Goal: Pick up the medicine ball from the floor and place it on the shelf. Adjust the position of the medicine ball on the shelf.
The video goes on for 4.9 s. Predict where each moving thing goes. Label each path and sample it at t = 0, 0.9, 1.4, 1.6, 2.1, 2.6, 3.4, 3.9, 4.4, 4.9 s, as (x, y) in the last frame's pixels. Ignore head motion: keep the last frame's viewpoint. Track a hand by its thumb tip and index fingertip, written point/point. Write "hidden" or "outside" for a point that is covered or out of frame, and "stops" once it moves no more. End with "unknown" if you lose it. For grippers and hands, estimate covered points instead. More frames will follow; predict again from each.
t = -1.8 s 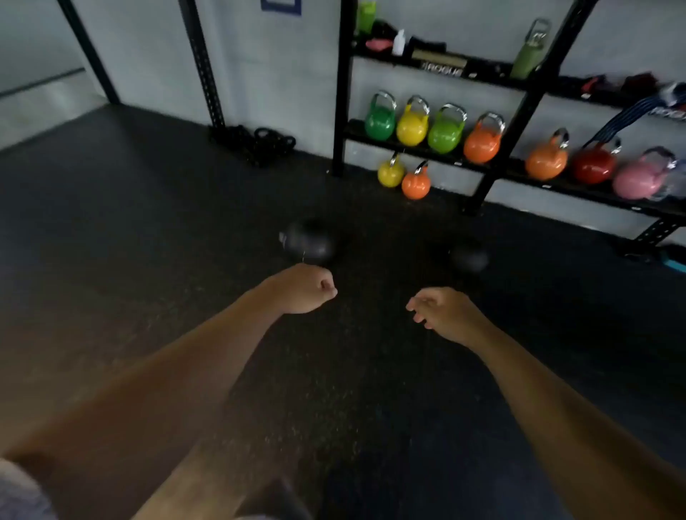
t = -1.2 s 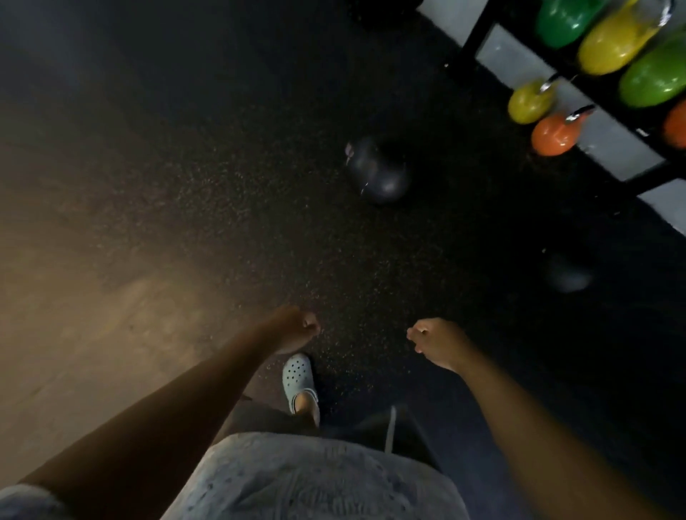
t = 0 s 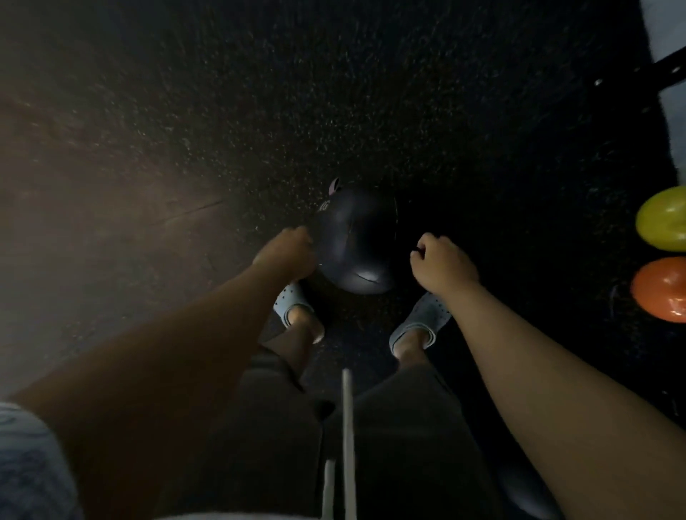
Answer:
black stitched medicine ball with loop tab: (359, 240) (385, 221) hidden hidden hidden hidden hidden hidden hidden hidden
left hand: (312, 252)/(307, 250) (351, 185)/(329, 201) unknown
right hand: (415, 248)/(421, 246) (436, 178)/(443, 186) unknown

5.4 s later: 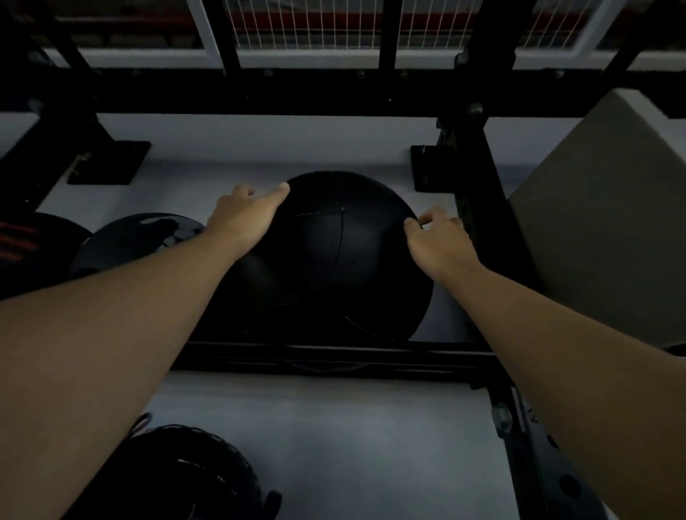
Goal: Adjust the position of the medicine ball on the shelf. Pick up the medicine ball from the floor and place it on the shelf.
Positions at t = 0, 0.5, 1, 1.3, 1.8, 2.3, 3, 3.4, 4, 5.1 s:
large black leather medicine ball: (334, 261) (338, 261) (341, 255) (344, 234) (356, 169) (352, 338) outside outside outside hidden
left hand: (285, 179)/(257, 187) (286, 186)/(265, 203) (260, 185)/(262, 207) (239, 173)/(259, 196) (174, 76)/(208, 121) (0, 236)/(105, 277) outside/(200, 492) outside/(303, 457) (350, 489)/(327, 438) unknown
right hand: (408, 218)/(416, 222) (412, 208)/(416, 230) (420, 212)/(418, 225) (456, 198)/(455, 204) (561, 94)/(539, 128) outside/(645, 246) outside/(621, 515) outside/(569, 515) outside/(490, 468) unknown

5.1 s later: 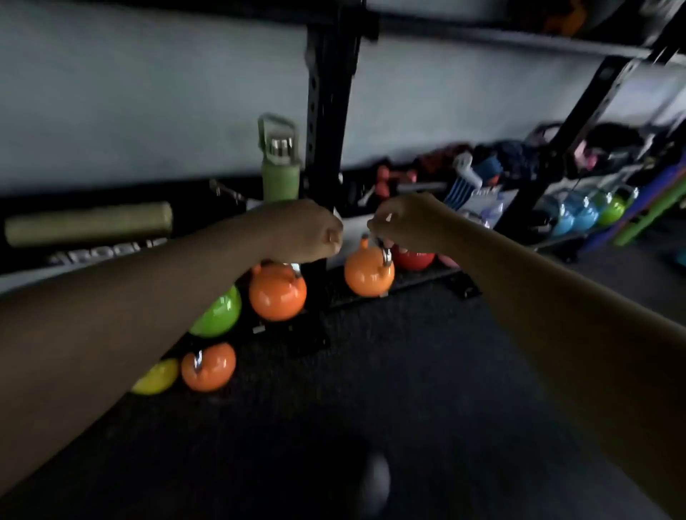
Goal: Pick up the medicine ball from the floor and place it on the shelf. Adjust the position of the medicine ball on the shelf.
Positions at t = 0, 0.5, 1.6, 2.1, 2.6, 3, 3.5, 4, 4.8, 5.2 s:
small black ribbed 6 kg ball: (348, 477) (348, 477) (360, 481) (375, 457) (406, 262) outside hidden hidden outside hidden
left hand: (337, 258)/(333, 265) (370, 476)/(371, 483) (340, 455)/(337, 472) (351, 424)/(355, 435) (372, 211)/(384, 221) unknown
right hand: (374, 240)/(381, 253) (392, 447)/(393, 453) (379, 451)/(375, 467) (399, 426)/(392, 439) (468, 209)/(437, 221) unknown

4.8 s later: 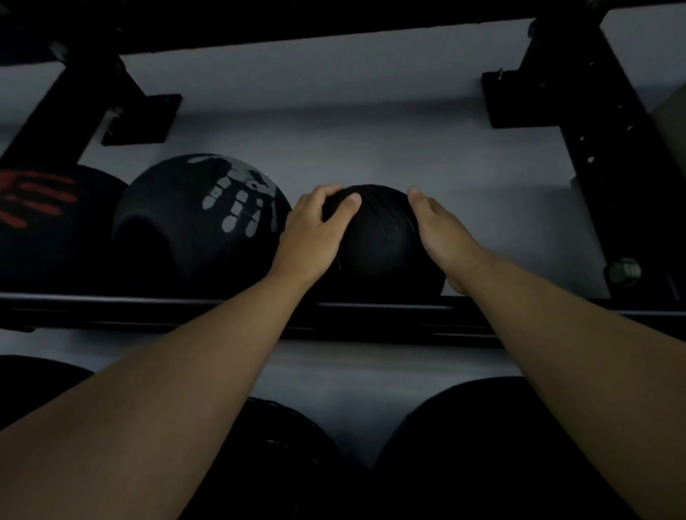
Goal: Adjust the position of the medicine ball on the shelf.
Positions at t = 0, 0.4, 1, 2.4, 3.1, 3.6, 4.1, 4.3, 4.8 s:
black stitched medicine ball with loop tab: (273, 463) (273, 463) (273, 463) (273, 463) outside outside outside outside outside
large black leather medicine ball: (493, 456) (493, 456) outside outside outside stops
left hand: (357, 196)/(349, 189) (352, 231)/(331, 201) (592, 508)/(481, 422) (496, 494)/(417, 429) outside/(164, 436) outside/(169, 426) outside/(183, 425) (168, 501)/(198, 420) (186, 450)/(207, 408)
right hand: (413, 186)/(405, 197) (417, 229)/(424, 212) outside/(649, 415) outside/(673, 430) (188, 512)/(267, 437) (198, 460)/(271, 410) (247, 401)/(282, 397) (206, 455)/(257, 412) (216, 428)/(257, 405)

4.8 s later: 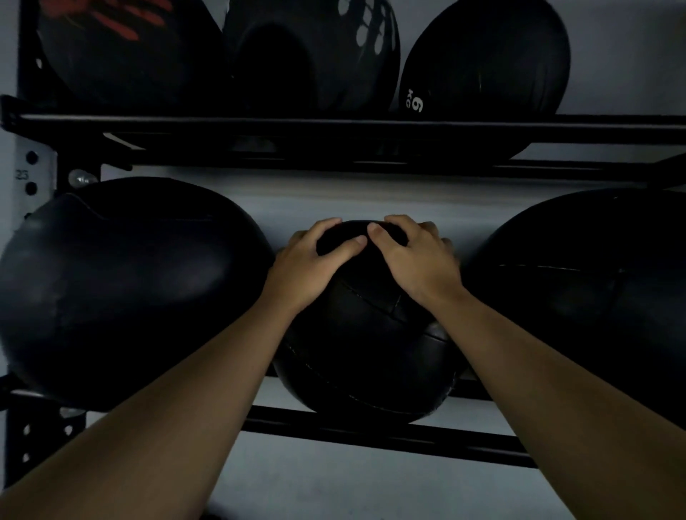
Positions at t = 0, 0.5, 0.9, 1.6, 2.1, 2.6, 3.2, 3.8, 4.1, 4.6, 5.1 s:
black stitched medicine ball with loop tab: (367, 324) (383, 325) (377, 272) stops
small black ribbed 6 kg ball: (486, 64) (486, 64) (486, 64) (486, 64) (486, 64) (486, 64) (492, 64) (494, 65) (494, 64) (465, 65) (465, 65)
left hand: (364, 232)/(349, 215) (307, 226)/(304, 215) (79, 182)/(97, 184) (46, 188)/(84, 185) (62, 186)/(86, 185) (242, 1)/(258, 7) (489, 13)/outside (521, 10)/outside (518, 11)/outside outside outside
right hand: (374, 222)/(384, 215) (362, 224)/(370, 218) (77, 199)/(139, 182) (85, 200)/(158, 178) (99, 209)/(163, 185) (347, 1)/(356, 39) outside/(553, 2) outside/(530, 23) outside/(525, 22) outside outside

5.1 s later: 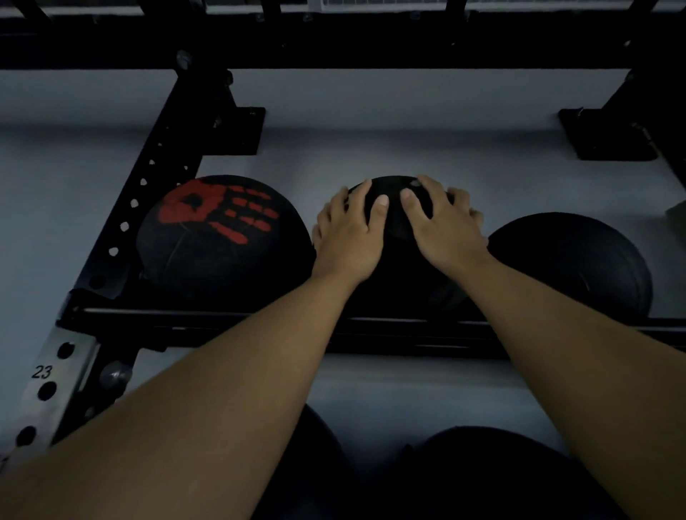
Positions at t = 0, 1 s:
left hand: (382, 199)/(368, 180) (162, 182)/(174, 171)
right hand: (406, 190)/(418, 176) (189, 184)/(209, 172)

